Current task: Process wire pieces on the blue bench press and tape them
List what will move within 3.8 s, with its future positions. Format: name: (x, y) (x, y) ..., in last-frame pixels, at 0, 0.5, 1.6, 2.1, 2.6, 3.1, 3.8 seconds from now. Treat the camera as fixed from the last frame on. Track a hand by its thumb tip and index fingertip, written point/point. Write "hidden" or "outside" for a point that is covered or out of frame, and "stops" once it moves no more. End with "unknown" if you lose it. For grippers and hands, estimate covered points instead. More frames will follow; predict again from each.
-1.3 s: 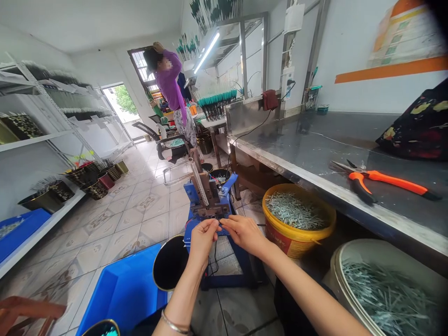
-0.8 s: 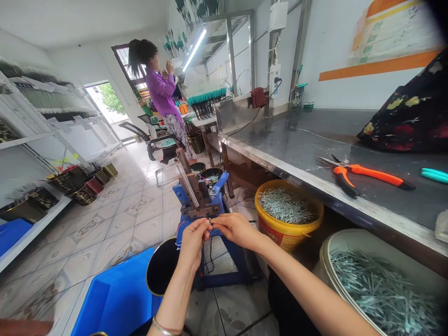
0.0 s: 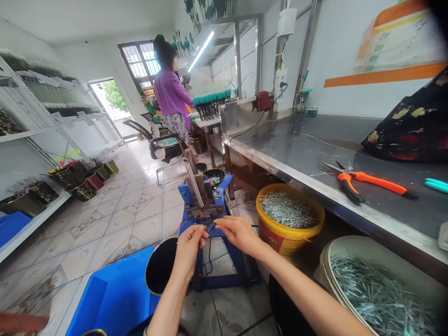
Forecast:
left hand: (205, 226)/(207, 230) (205, 227)/(205, 231) (163, 250)/(167, 254) (165, 251)/(170, 257) (167, 250)/(171, 256) (166, 252)/(171, 257) (194, 220)/(201, 228)
right hand: (218, 227)/(213, 224) (217, 225)/(215, 225) (189, 246)/(195, 256) (190, 230)/(194, 237) (190, 228)/(196, 235) (197, 226)/(202, 230) (207, 237)/(208, 230)

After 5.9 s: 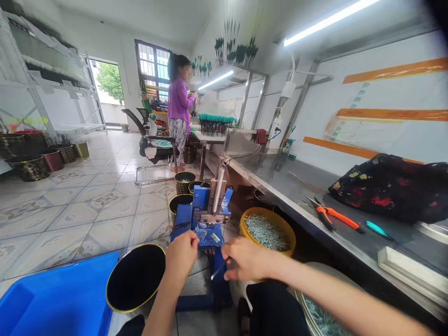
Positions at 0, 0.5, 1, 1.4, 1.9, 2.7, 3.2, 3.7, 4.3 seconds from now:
black hex key: (218, 272) (244, 225) (242, 223) (238, 234) (249, 250) (271, 272) (274, 264) (308, 229) (303, 171)
steel utility blade: hidden hidden hidden (215, 242) (228, 271) (238, 268) (249, 278) (247, 260) (308, 120)
left hand: (195, 239)/(198, 241) (197, 229)/(198, 220) (197, 230)/(199, 219) (198, 245)/(200, 241) (223, 274)/(221, 276) (233, 285)/(228, 279) (244, 290)/(235, 281) (251, 293)/(241, 286) (303, 121)/(301, 124)
right hand: (224, 268)/(228, 261) (229, 223)/(229, 221) (229, 222)/(228, 224) (228, 242)/(228, 246) (240, 257)/(242, 260) (260, 283)/(252, 288) (259, 278)/(251, 276) (291, 233)/(281, 239) (304, 175)/(303, 175)

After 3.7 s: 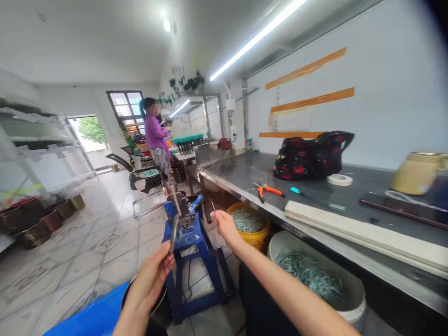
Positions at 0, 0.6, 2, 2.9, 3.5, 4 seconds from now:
black hex key: (213, 206) (246, 166) hidden hidden hidden (237, 47)
steel utility blade: (174, 231) (225, 136) (182, 25) (172, 12) (167, 4) (171, 37)
left hand: (174, 244)/(173, 245) (222, 138)/(222, 140) (177, 24)/(176, 34) (165, 6)/(165, 18) outside/(161, 11) (168, 32)/(167, 40)
right hand: (214, 212)/(212, 218) (250, 168)/(251, 169) (190, 47)/(190, 29) (177, 37)/(177, 36) outside/(168, 4) (184, 41)/(184, 44)

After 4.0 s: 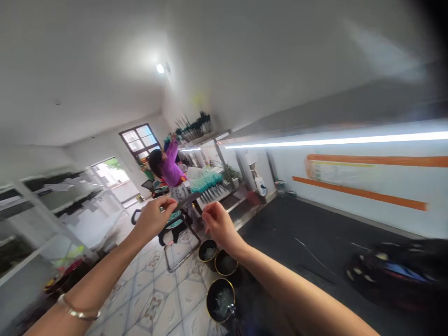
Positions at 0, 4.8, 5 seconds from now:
left hand: (181, 204)/(181, 205) outside outside
right hand: (207, 211)/(206, 210) outside outside

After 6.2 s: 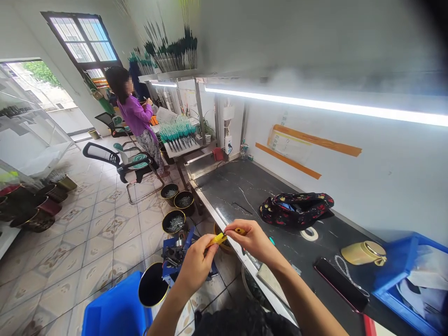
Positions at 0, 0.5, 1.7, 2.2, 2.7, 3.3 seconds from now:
yellow blade case: (216, 240) (218, 237) (228, 233) (229, 240) (236, 234) (241, 234)
yellow case cap: (239, 231) (257, 210) (245, 213) (270, 210) (247, 219) (249, 222)
steel utility blade: hidden (233, 222) hidden (252, 194) (235, 206) (238, 207)
left hand: (218, 243)/(222, 242) (221, 239)/(223, 244) (230, 240)/(232, 221) (232, 242)/(227, 224) (238, 236)/(235, 233) (243, 235)/(241, 233)
right hand: (227, 232)/(224, 236) (240, 212)/(241, 217) (232, 214)/(233, 223) (266, 188)/(263, 197) (254, 204)/(250, 211) (258, 206)/(252, 211)

